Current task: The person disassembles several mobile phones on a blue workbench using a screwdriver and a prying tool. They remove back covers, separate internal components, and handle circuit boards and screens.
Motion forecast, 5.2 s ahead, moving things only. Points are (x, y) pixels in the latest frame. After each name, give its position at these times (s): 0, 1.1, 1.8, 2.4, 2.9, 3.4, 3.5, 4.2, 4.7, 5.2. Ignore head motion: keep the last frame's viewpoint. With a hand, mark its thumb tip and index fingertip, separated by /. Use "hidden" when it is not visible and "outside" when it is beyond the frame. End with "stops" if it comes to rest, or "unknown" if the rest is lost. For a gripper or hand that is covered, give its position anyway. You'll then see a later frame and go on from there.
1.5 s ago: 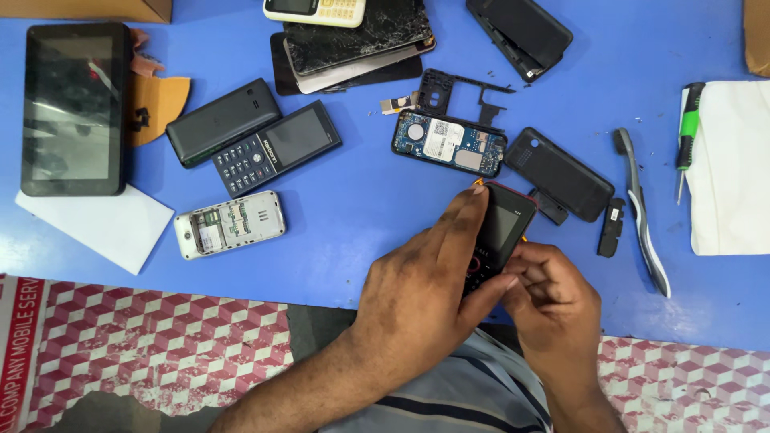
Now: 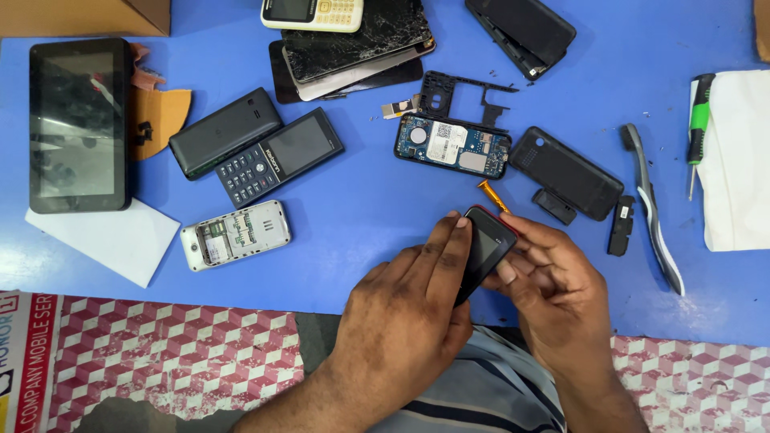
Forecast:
black phone front cover with red-ringed keypad: (476, 256) (401, 224) (387, 236) (429, 257) (441, 257) (434, 255) (426, 255) (424, 253) stops
red phone housing: (487, 253) (442, 255) (360, 250) (358, 235) stops
narrow circuit board with screen and patterned keypad: hidden (458, 259) (416, 251) hidden hidden hidden hidden hidden hidden hidden
left hand: (455, 307)/(455, 221) (377, 245)/(386, 196) (374, 256)/(369, 218) (412, 289)/(404, 266) (415, 284)/(411, 270) (415, 290)/(405, 263) (411, 282)/(400, 260) (400, 285)/(393, 258) (397, 290)/(388, 268) (403, 301)/(404, 246)
right hand: (504, 265)/(507, 219) (497, 247)/(495, 218) (443, 241)/(447, 203) (452, 288)/(449, 266) (464, 291)/(465, 265) (457, 286)/(456, 258) (450, 295)/(450, 259) (440, 294)/(445, 248) (440, 294)/(437, 249) (443, 301)/(447, 244)

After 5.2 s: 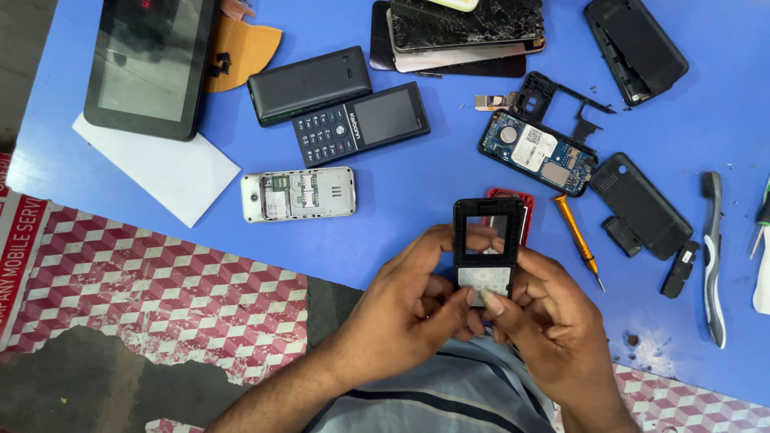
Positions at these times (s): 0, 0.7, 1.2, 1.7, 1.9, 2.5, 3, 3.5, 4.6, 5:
black phone front cover with red-ringed keypad: (486, 253) (483, 249) (490, 268) (485, 264) (481, 254) (439, 244) (455, 256) (382, 226) (378, 226) (375, 224)
orange screwdriver: (579, 239) (579, 239) (579, 239) (579, 239) (579, 239) (579, 239) (579, 239) (570, 236) (614, 261) (629, 274)
left hand: (468, 296)/(481, 241) (470, 286)/(468, 238) (477, 297)/(471, 269) (476, 296)/(466, 238) (465, 290)/(446, 245) (423, 259)/(442, 254) (437, 270)/(453, 273) (371, 237)/(373, 217) (371, 225)/(349, 192) (434, 266)/(403, 219)
right hand: (494, 303)/(507, 248) (505, 295)/(504, 243) (511, 294)/(505, 264) (504, 295)/(510, 260) (500, 285)/(519, 253) (477, 298)/(503, 253) (500, 288)/(491, 275) (580, 267)/(598, 247) (599, 271)/(610, 253) (616, 281)/(654, 243)

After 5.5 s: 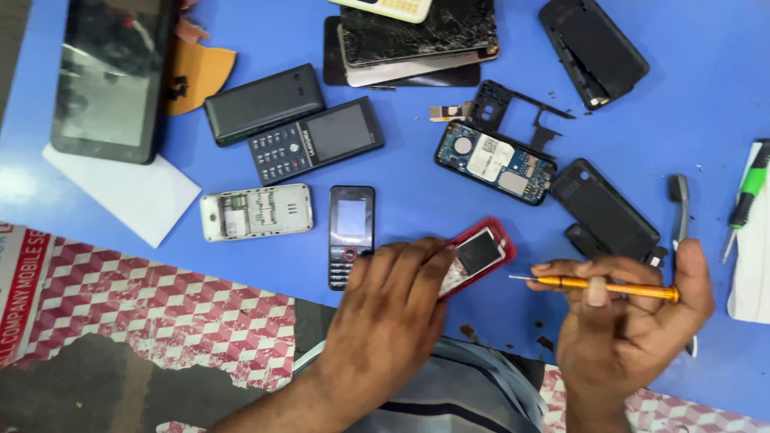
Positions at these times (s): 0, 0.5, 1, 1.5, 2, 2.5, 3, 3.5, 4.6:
red phone housing: (472, 257) (471, 255) (478, 256) (493, 250) (502, 251) (510, 247) (525, 243) (541, 247) (550, 261)
narrow circuit board with screen and patterned keypad: (466, 261) (463, 260) (467, 262) (467, 261) (464, 269) (465, 271) (490, 260) (512, 251) (520, 253)
orange screwdriver: (599, 286) (584, 279) (581, 274) (560, 284) (590, 273) (610, 272) (611, 277) (619, 276) (704, 313)
left hand: (438, 306)/(443, 246) (441, 307)/(446, 248) (442, 303)/(450, 249) (475, 297)/(467, 235) (460, 294)/(466, 243) (458, 294)/(465, 242) (484, 284)/(484, 225) (491, 281)/(499, 233) (500, 269)/(516, 236)
right hand: (598, 285)/(683, 255) (573, 274)/(647, 256) (571, 270)/(633, 245) (553, 285)/(605, 252) (581, 269)/(636, 245) (602, 268)/(664, 246) (596, 272)/(655, 255) (603, 272)/(663, 245) (645, 286)/(724, 255)

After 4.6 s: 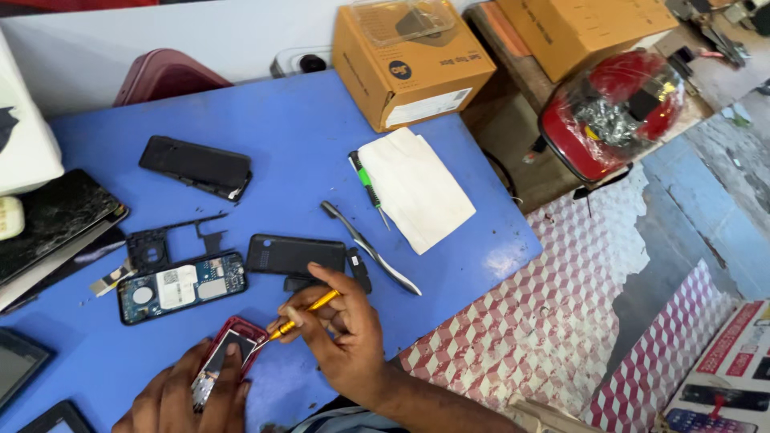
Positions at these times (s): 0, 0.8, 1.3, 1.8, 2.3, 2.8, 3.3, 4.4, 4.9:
red phone housing: (229, 358) (235, 366) (221, 369) (166, 405) outside (144, 431) outside outside outside
narrow circuit board with screen and patterned keypad: (223, 367) (229, 374) (214, 380) (185, 399) (166, 422) (178, 417) (171, 420) (191, 412) (191, 420)
orange screwdriver: (298, 316) (304, 324) (287, 326) (301, 320) (301, 333) (285, 397) outside outside outside
left hand: (247, 382)/(232, 350) (242, 386)/(228, 348) (234, 394)/(231, 349) (218, 419)/(153, 367) outside/(103, 432) outside outside outside outside
right hand: (301, 316)/(314, 266) (303, 322)/(314, 271) (291, 321)/(300, 275) (298, 308)/(319, 272) (291, 339)/(320, 283) (281, 396)/(298, 356) outside/(250, 411) outside outside

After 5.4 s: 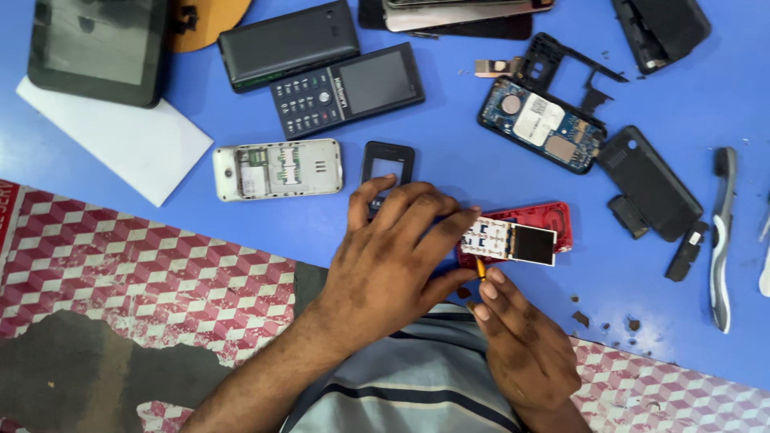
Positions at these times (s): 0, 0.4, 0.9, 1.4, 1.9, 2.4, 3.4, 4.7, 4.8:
black phone front cover with red-ringed keypad: (386, 180) (386, 180) (386, 180) (386, 180) (386, 180) (386, 180) (386, 180) (344, 172) (348, 185)
red phone housing: (515, 233) (531, 232) (542, 244) (542, 244) (542, 244) (508, 226) (447, 171) (415, 171) (423, 133)
narrow circuit board with screen and patterned keypad: (508, 241) (507, 244) (511, 246) (522, 242) (493, 238) (497, 293) (539, 261) (545, 261) (545, 261)
orange screwdriver: (485, 280) (485, 284) (508, 291) (521, 292) (531, 275) (564, 259) (685, 277) (685, 294) (683, 289)
left hand: (470, 281)/(470, 216) (473, 275)/(467, 222) (477, 274)/(463, 236) (479, 270)/(475, 261) (450, 268)/(436, 257) (450, 311)/(436, 310) (488, 298)/(490, 284) (395, 249)/(403, 206) (411, 254)/(402, 198)
right hand: (482, 303)/(480, 304) (487, 311)/(487, 307) (518, 316)/(520, 316) (530, 326)/(530, 314) (543, 321)/(540, 300) (582, 275)/(586, 264) (699, 292)/(697, 279) (715, 307)/(719, 293) (717, 306)/(721, 289)

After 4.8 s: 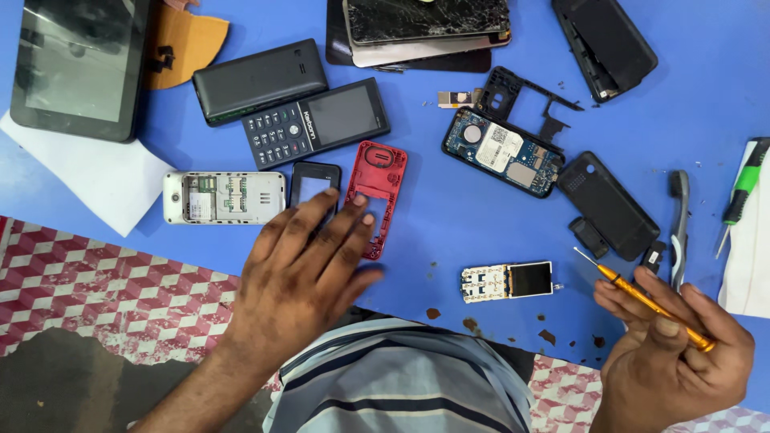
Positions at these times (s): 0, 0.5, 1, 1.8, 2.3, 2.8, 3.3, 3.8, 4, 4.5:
narrow circuit board with screen and patterned keypad: (508, 281) (508, 281) (508, 281) (508, 281) (508, 281) (508, 281) (508, 281) (508, 281) (508, 281) (512, 263)
orange screwdriver: (647, 301) (621, 232) (604, 234) (643, 229) (641, 232) (610, 235) (628, 240) (699, 295) (537, 308) (548, 314)
blue circuit board with screen and white keypad: (503, 152) (510, 149) (510, 152) (511, 162) (511, 158) (505, 161) (508, 156) (420, 257) (424, 254) (443, 256)
black phone front housing with cream keypad: (503, 155) (510, 153) (512, 154) (508, 175) (512, 177) (507, 167) stops
left hand: (380, 274)/(368, 222) (476, 187)/(492, 108) (470, 161)/(485, 102) (474, 187)/(488, 134) (471, 176)/(489, 150) (471, 180)/(486, 159) (478, 154)/(485, 137) (435, 222)/(428, 219) (456, 229)/(456, 208) (459, 262)/(463, 208)
right hand: (676, 318)/(685, 300) (634, 237)/(653, 225) (611, 235)/(630, 221) (674, 229)/(674, 217) (667, 233)/(669, 223) (633, 234)/(635, 220) (654, 238)/(671, 225) (694, 285)/(678, 264) (492, 320)/(527, 269) (482, 301)/(495, 275)

